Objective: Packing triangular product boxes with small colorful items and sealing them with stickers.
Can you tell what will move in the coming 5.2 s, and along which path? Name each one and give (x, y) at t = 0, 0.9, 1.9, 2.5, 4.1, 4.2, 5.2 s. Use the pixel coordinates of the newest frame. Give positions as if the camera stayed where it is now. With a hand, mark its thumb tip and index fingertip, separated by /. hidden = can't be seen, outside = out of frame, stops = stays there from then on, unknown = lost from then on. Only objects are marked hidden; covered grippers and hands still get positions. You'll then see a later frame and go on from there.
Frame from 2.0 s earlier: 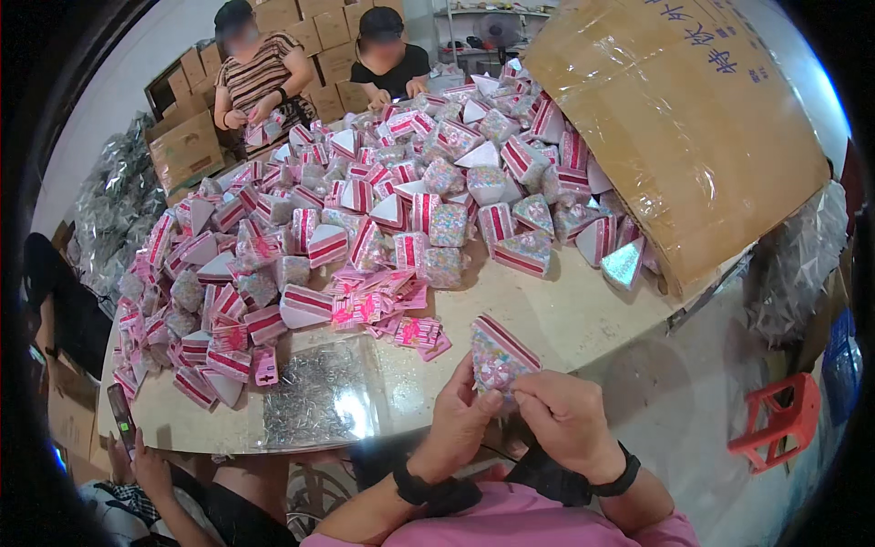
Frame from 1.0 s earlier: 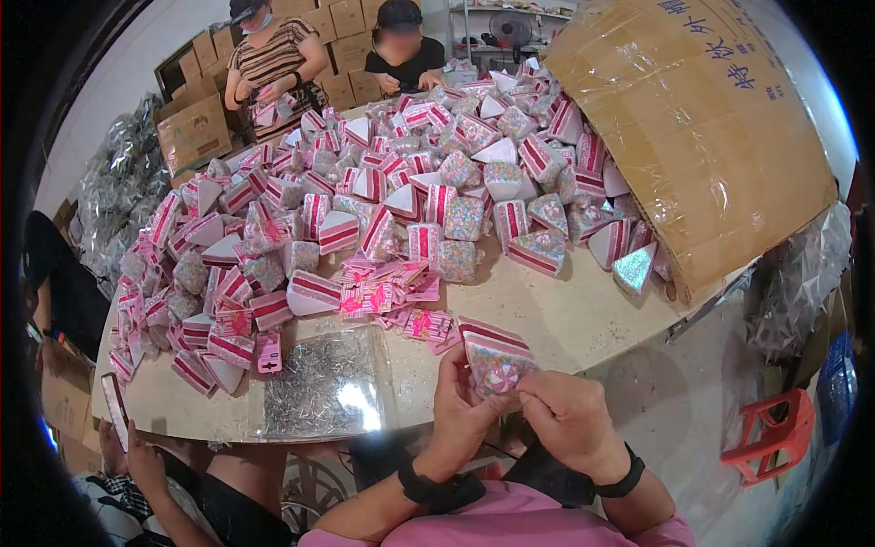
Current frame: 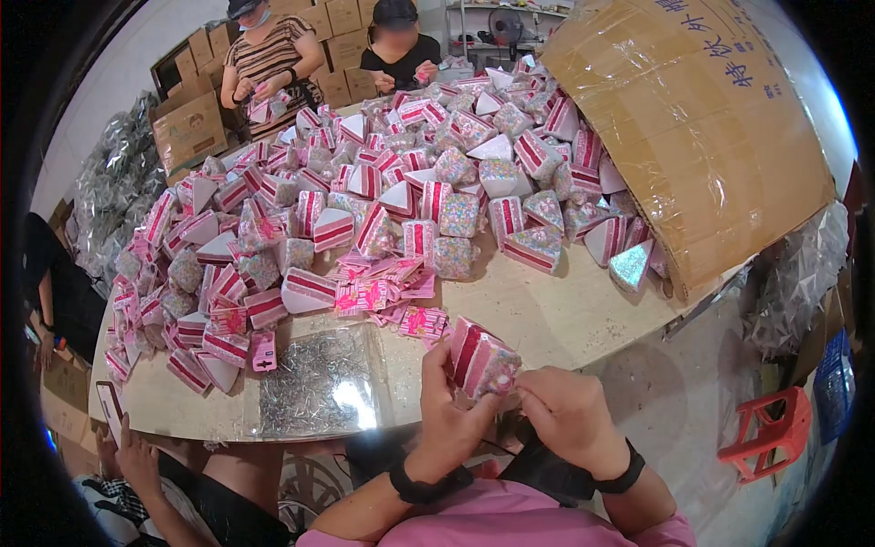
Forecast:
glittery cake-slice ornament: (483, 361) (488, 359) (486, 357) (496, 354) (304, 343) stops
left hand: (496, 393)/(456, 341) (509, 396)/(470, 340) (505, 392)/(470, 348) (496, 388)/(471, 338) (496, 411)/(502, 384) (500, 412)/(507, 385) (503, 398)/(498, 381)
right hand: (527, 394)/(522, 385) (531, 388)/(529, 388) (527, 391)/(524, 384) (525, 382)/(528, 389) (531, 389)/(531, 360) (530, 391)/(530, 362) (514, 381)/(514, 384)

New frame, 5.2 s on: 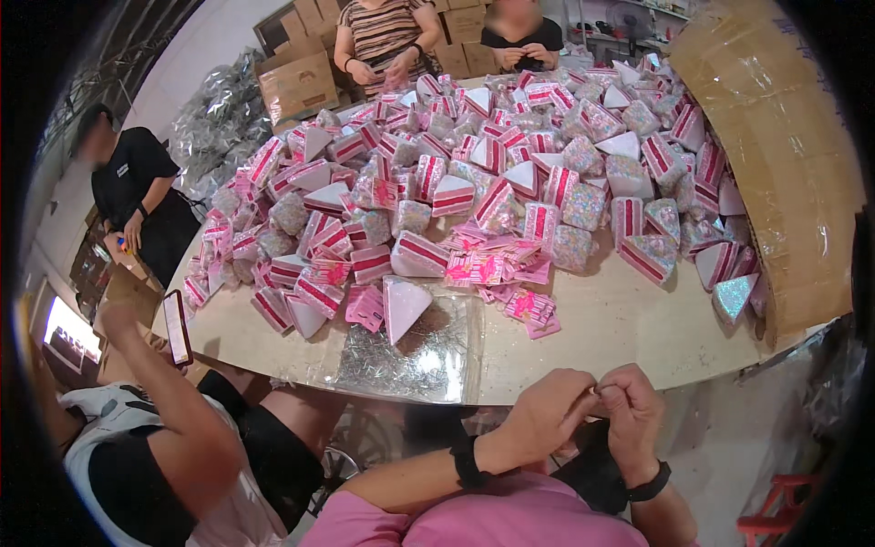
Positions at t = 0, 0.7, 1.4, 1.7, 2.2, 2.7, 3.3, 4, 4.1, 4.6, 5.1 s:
pink paper tag: hidden hidden hidden hidden (584, 331) (584, 331) (578, 337) (558, 340) (564, 343) (602, 346) hidden
left hand: (590, 401)/(589, 382) (571, 401)/(574, 415) (570, 390)/(572, 407) (570, 394)/(574, 413) (569, 398)/(557, 344) (556, 411)/(564, 367) (565, 404)/(571, 353) (525, 340)/(537, 335) (531, 342)/(541, 338) (548, 345)/(554, 341) (561, 360)/(554, 336)
right hand: (605, 386)/(604, 389) (583, 413)/(587, 403) (585, 405)/(588, 395) (580, 409)/(583, 398) (639, 368)/(635, 370) (610, 349)/(607, 349) (587, 310)/(583, 311) (606, 340)/(607, 335) (602, 350)/(602, 345) (597, 362)/(597, 357) (591, 329)/(588, 330)

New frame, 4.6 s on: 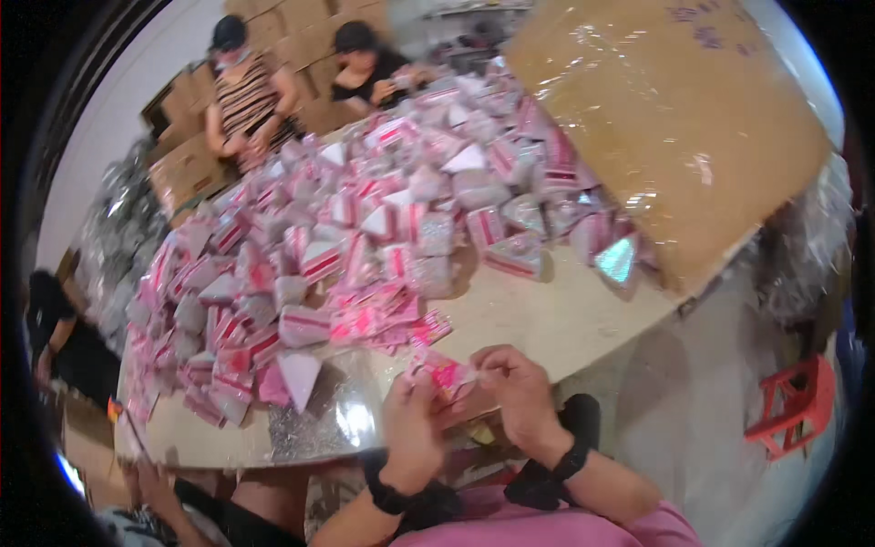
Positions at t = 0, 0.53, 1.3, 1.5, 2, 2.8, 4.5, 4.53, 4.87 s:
glittery cake-slice ornament: (615, 260) (615, 260) (615, 260) (615, 260) (615, 260) (615, 260) (473, 370) (470, 372) (447, 377)
pink paper tag: (440, 372) hidden hidden hidden hidden hidden (522, 440) (519, 442) (493, 447)
left hand: (421, 379)/(428, 373) (430, 390)/(416, 371) (461, 420)/(459, 378) (455, 437)/(460, 390) (443, 428)/(438, 427) (463, 403)/(466, 410) (450, 380)/(486, 354) (451, 381)/(483, 354) (454, 402)/(455, 355)
right hand: (474, 378)/(472, 373) (452, 352)/(451, 353) (457, 409)/(457, 419) (453, 418)/(455, 428) (445, 427)/(441, 417) (486, 408)/(483, 402) (506, 396)/(497, 389) (504, 396)/(495, 390) (486, 396)/(474, 388)

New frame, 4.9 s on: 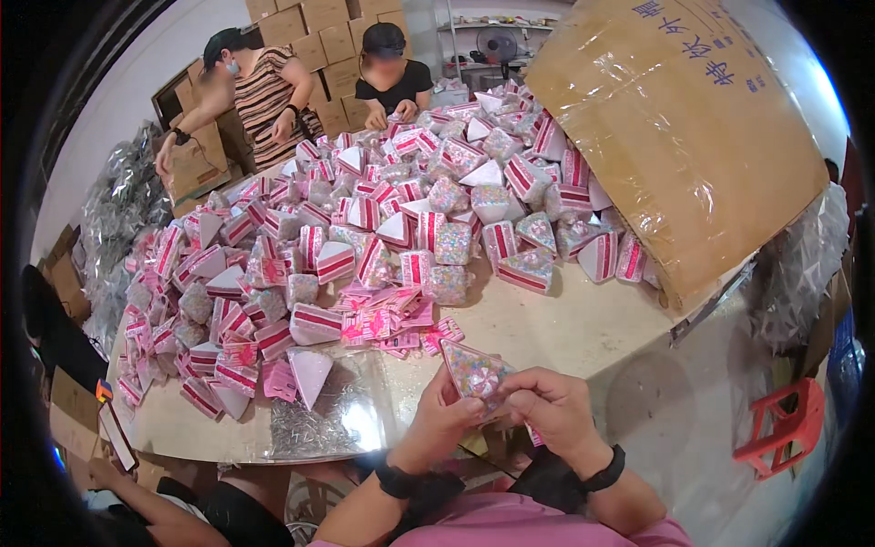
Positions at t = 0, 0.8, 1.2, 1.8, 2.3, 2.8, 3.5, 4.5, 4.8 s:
glittery cake-slice ornament: (476, 376) (469, 373) (470, 373) (469, 376) (465, 377) (477, 370) (442, 371) (314, 369) (319, 367)
pink paper tag: (536, 435) hidden hidden hidden hidden hidden (503, 432) hidden hidden
left hand: (482, 401)/(480, 358) (489, 402)/(462, 344) (495, 406)/(463, 345) (492, 409)/(460, 348) (486, 402)/(457, 345) (483, 392)/(444, 340) (465, 396)/(433, 355) (320, 379)/(297, 348) (332, 385)/(306, 341)
right hand: (511, 397)/(500, 389) (517, 400)/(507, 390) (522, 402)/(511, 393) (518, 398)/(507, 395) (516, 398)/(509, 389) (517, 390)/(506, 387) (475, 381)/(479, 373) (386, 451)/(378, 446) (381, 461)/(375, 453)

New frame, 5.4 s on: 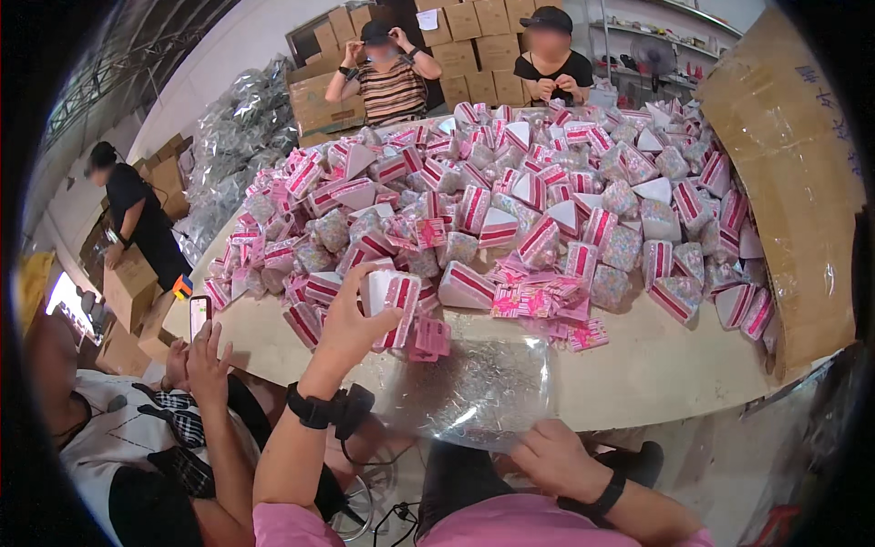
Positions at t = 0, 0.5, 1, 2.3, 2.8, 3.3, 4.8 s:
glittery cake-slice ornament: (391, 305) (403, 299) (401, 310) (392, 335) stops
clear plastic tray of metal pins: (472, 392) (584, 412) (678, 361) stops
left hand: (397, 314)/(376, 266) (408, 312)/(382, 267) (399, 339)/(386, 285) (548, 420)/(575, 381) (619, 432)/(646, 396) (619, 433)/(646, 389) (564, 304)/(553, 278)
right hand: (522, 464)/(525, 458) (630, 484)/(634, 480) (713, 428)/(719, 420) (663, 366)/(668, 359) (679, 355)/(679, 345) (690, 353)/(687, 345) (648, 393)/(639, 387)

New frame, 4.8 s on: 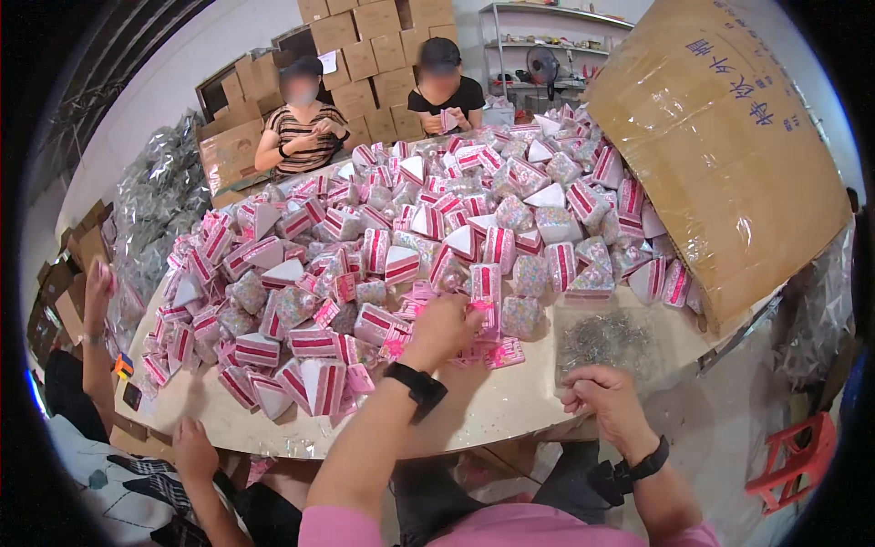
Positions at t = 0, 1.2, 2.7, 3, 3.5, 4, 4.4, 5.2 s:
left hand: (477, 323)/(463, 301) (487, 328)/(478, 298) (410, 275)/(403, 277) (392, 269)/(387, 280) (284, 243)/(277, 236) (302, 268)/(304, 248) (275, 245)/(274, 246) (277, 277)/(272, 275)
right hand: (577, 386)/(566, 383) (602, 384)/(596, 385) (603, 380)/(602, 375) (591, 378)/(592, 373) (578, 384)/(579, 380) (574, 385)/(576, 382) (583, 385)/(584, 381) (587, 390)/(588, 390)

